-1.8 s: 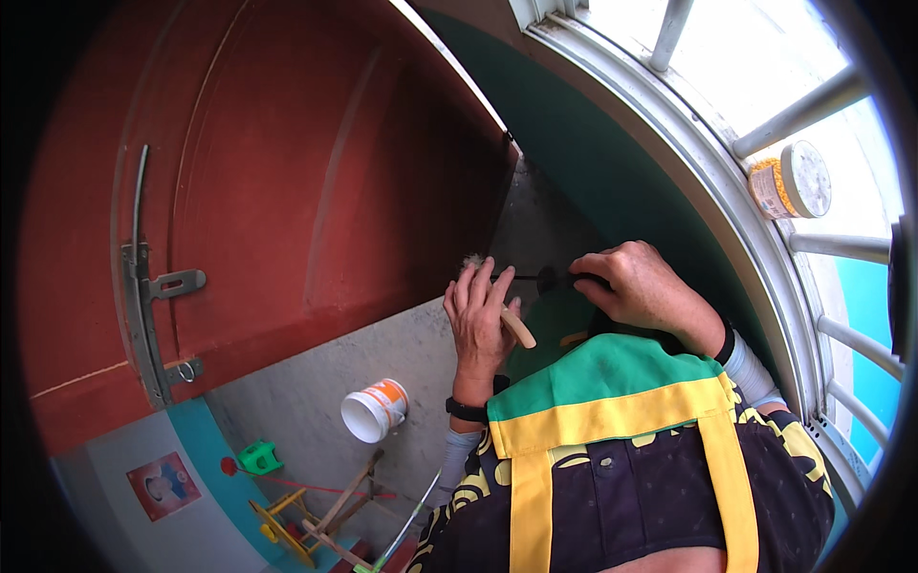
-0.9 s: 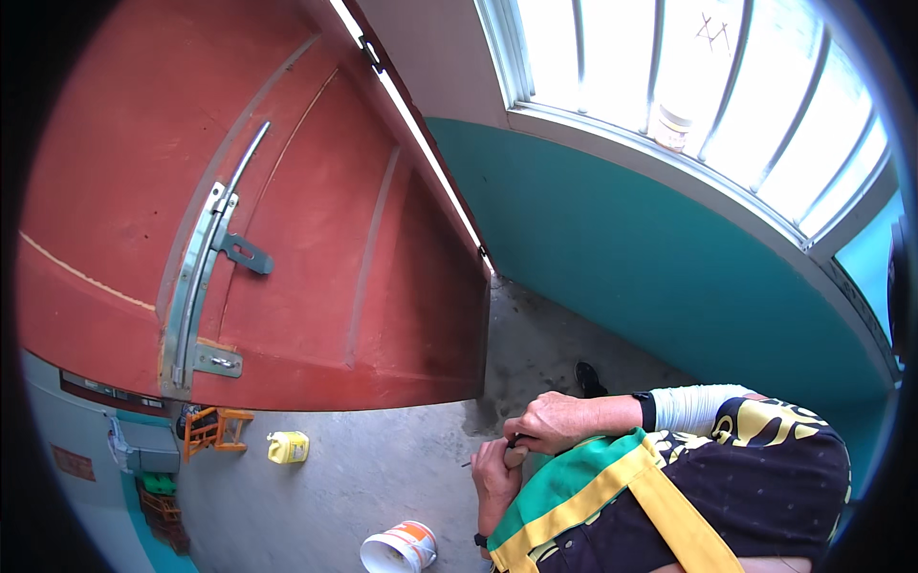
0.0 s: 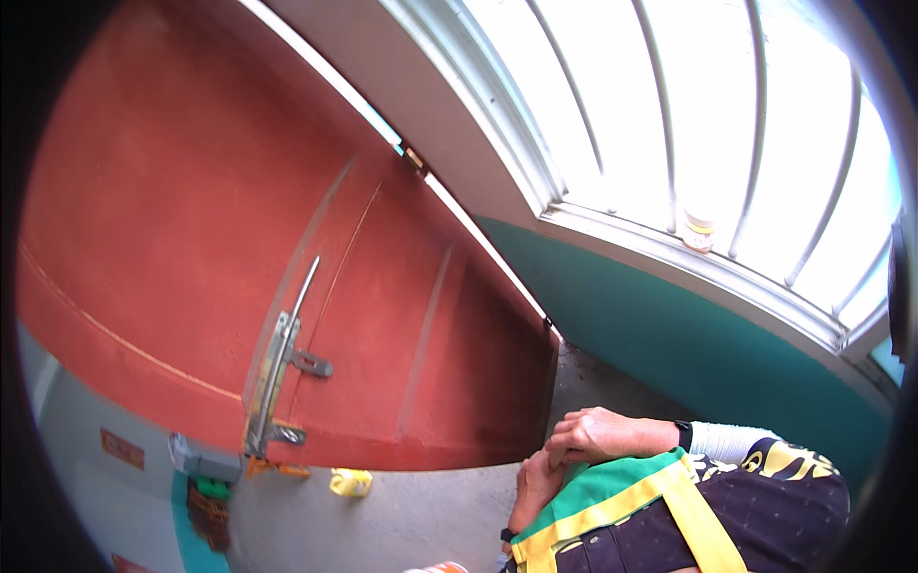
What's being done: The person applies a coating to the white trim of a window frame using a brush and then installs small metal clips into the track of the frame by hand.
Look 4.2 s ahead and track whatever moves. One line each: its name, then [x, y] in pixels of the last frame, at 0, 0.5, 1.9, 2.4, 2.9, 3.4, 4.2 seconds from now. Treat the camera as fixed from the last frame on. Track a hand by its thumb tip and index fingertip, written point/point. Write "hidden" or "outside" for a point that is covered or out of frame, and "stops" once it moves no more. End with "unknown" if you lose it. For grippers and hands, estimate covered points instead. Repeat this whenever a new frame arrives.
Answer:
wooden-handled paintbrush: [536, 508] [542, 499] hidden hidden hidden hidden [396, 240]
black-handled screwdriver: [540, 492] [550, 479] [377, 517] [337, 451] [336, 416] [345, 346] [405, 240]
left hand: [570, 459]/[563, 446] [546, 498]/[535, 494] [374, 533]/[367, 535] [332, 463]/[327, 461] [328, 425]/[327, 421] [338, 352]/[335, 353] [397, 243]/[395, 242]
right hand: [568, 466]/[557, 458] [554, 498]/[530, 476] [381, 511]/[381, 502] [371, 468]/[376, 458] [350, 424]/[357, 417] [373, 343]/[379, 340] [417, 250]/[425, 249]

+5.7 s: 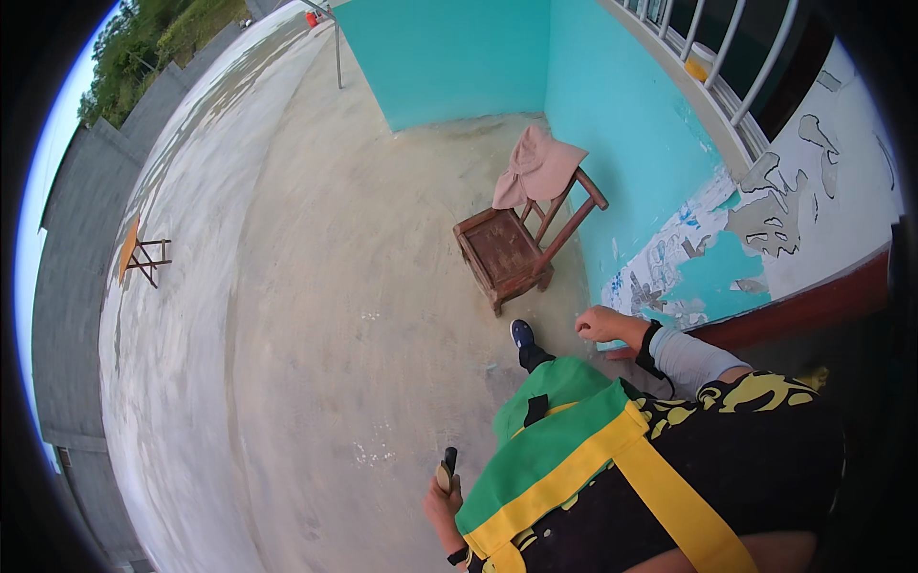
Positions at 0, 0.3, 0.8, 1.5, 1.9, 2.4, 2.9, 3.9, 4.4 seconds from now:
wooden-handled paintbrush: [443, 480] [430, 424] [417, 396] [418, 394] [433, 320] [457, 219] [370, 199] [382, 92] [441, 53]
black-handled screwdriver: [449, 461] [437, 407] [428, 384] [428, 387] [430, 344] [472, 215] [384, 191] [401, 81] [458, 47]
left hand: [456, 477]/[444, 480] [442, 419]/[432, 423] [431, 392]/[421, 400] [429, 390]/[422, 396] [445, 346]/[436, 348] [475, 224]/[465, 228] [381, 199]/[376, 201] [382, 106]/[391, 103] [431, 40]/[437, 46]
right hand: [585, 332]/[581, 330] [545, 270]/[543, 271] [534, 238]/[534, 239] [521, 248]/[522, 248] [502, 256]/[501, 255] [477, 225]/[470, 221] [368, 191]/[374, 180] [382, 85]/[384, 93] [442, 47]/[444, 52]

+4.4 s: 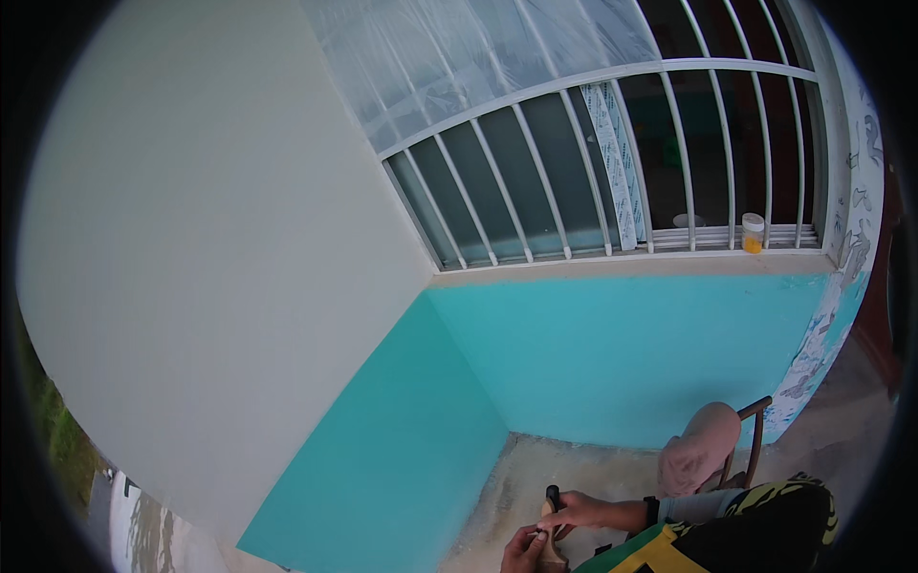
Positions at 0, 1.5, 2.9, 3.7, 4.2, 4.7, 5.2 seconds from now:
wooden-handled paintbrush: [548, 527] hidden [510, 279] [598, 277] [621, 279] [587, 247] [544, 244]
black-handled screwdriver: [554, 500] hidden [428, 371] [534, 350] [511, 355] [488, 333] [491, 332]
left hand: [543, 535]/[549, 530] [475, 347]/[472, 350] [427, 380]/[417, 384] [530, 360]/[516, 363] [510, 365]/[497, 370] [487, 341]/[475, 344] [485, 340]/[474, 339]
right hand: [540, 522]/[541, 522] [485, 371]/[492, 361] [519, 288]/[518, 285] [611, 291]/[612, 284] [648, 294]/[642, 286] [591, 252]/[595, 247] [544, 248]/[549, 244]

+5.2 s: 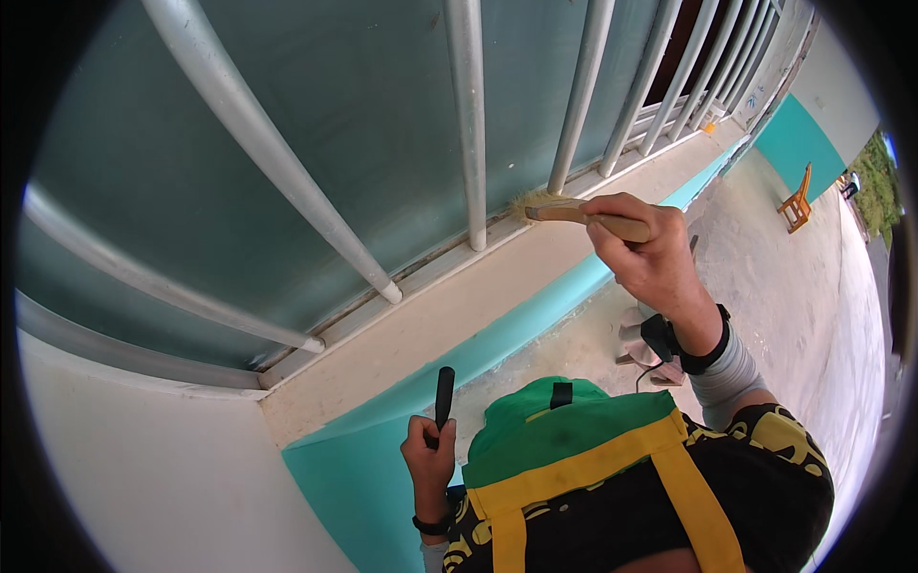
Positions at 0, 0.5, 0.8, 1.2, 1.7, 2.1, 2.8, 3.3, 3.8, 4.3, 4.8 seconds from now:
wooden-handled paintbrush: [571, 212] [539, 225] [488, 270] [433, 303] [335, 414] [308, 445] [734, 191] [688, 174] [713, 164] [732, 136] [760, 140]
black-handled screwdriver: [443, 403] [435, 414] [426, 423] [418, 432] [408, 446] [393, 460] [466, 392] [564, 333] [602, 306] [611, 281] [662, 283]
left hand: [452, 423]/[434, 438] [445, 433]/[427, 450] [436, 440]/[420, 456] [430, 448]/[417, 467] [420, 462]/[408, 480] [403, 464]/[393, 481] [474, 411]/[452, 425] [574, 352]/[553, 368] [610, 324]/[592, 333] [614, 294]/[598, 297] [665, 294]/[649, 295]
right hand: [597, 228]/[592, 211] [561, 246]/[551, 229] [526, 304]/[511, 278] [468, 323]/[452, 306] [368, 425]/[345, 409] [334, 462]/[316, 462] [750, 213]/[742, 203] [717, 182]/[704, 183] [739, 177]/[730, 176] [750, 150]/[742, 147] [768, 151]/[764, 148]

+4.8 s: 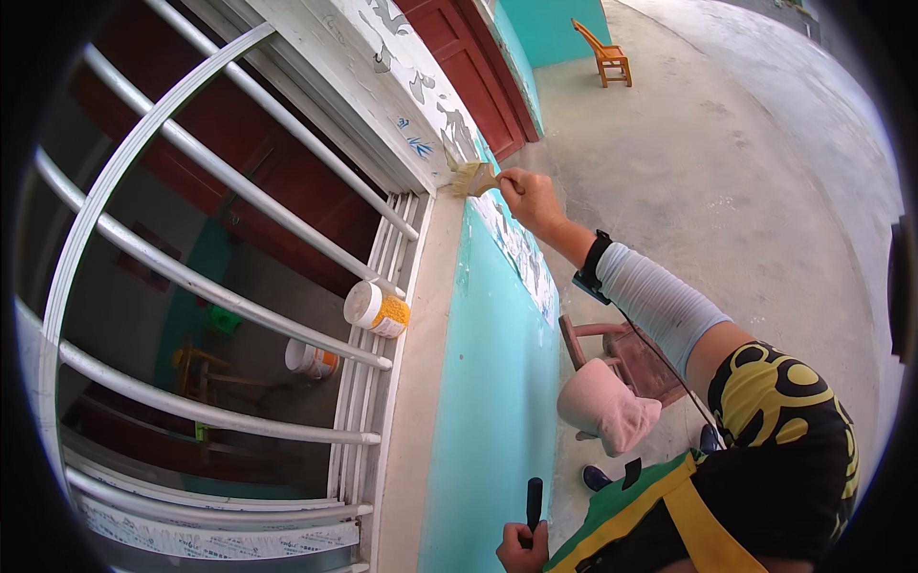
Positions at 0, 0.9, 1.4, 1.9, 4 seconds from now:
wooden-handled paintbrush: [483, 180] [810, 332] [778, 243] [736, 181] [409, 95]
black-handled screwdriver: [534, 507] [727, 320] [695, 257] [652, 192] [423, 138]
left hand: [541, 521]/[525, 536] [737, 333]/[728, 336] [706, 263]/[701, 272] [664, 196]/[657, 203] [429, 132]/[430, 139]
right hand: [505, 178]/[501, 176] [820, 329]/[814, 331] [787, 239]/[783, 245] [743, 177]/[741, 182] [419, 80]/[414, 87]

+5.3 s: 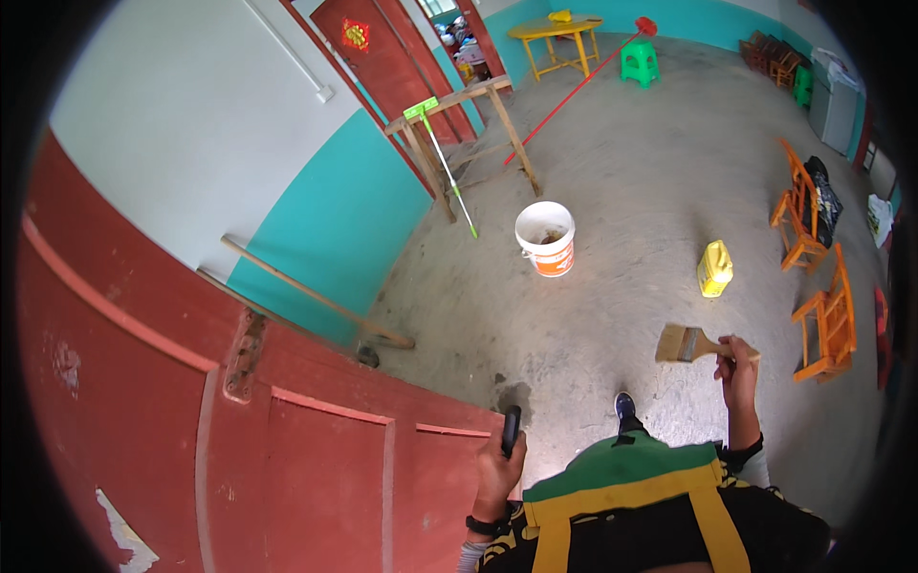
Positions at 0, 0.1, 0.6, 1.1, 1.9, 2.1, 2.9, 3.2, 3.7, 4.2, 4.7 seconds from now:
wooden-handled paintbrush: [699, 345] [691, 304] [591, 223] [434, 213] [296, 290] [273, 328] [202, 464] [212, 505] [235, 550] stops
black-handled screwdriver: [511, 431] [508, 405] [486, 353] [402, 309] [331, 349] [327, 374] [323, 481] [312, 507] [312, 536] [315, 572] outside
left hand: [521, 435]/[512, 443] [523, 406]/[513, 417] [496, 349]/[488, 361] [410, 304]/[404, 317] [331, 341]/[334, 349] [324, 365]/[328, 371] [314, 475]/[323, 475] [303, 502]/[311, 500] [303, 532]/[312, 530] [305, 564]/[312, 568] [312, 566]/[318, 567]
right hand: [735, 336]/[722, 340] [727, 293]/[714, 298] [620, 209]/[607, 216] [457, 184]/[448, 196] [303, 267]/[299, 276] [274, 302]/[273, 313] [201, 440]/[197, 451] [209, 490]/[210, 500] [231, 534]/[230, 543] [227, 532]/[227, 540] [224, 529]/[226, 538]

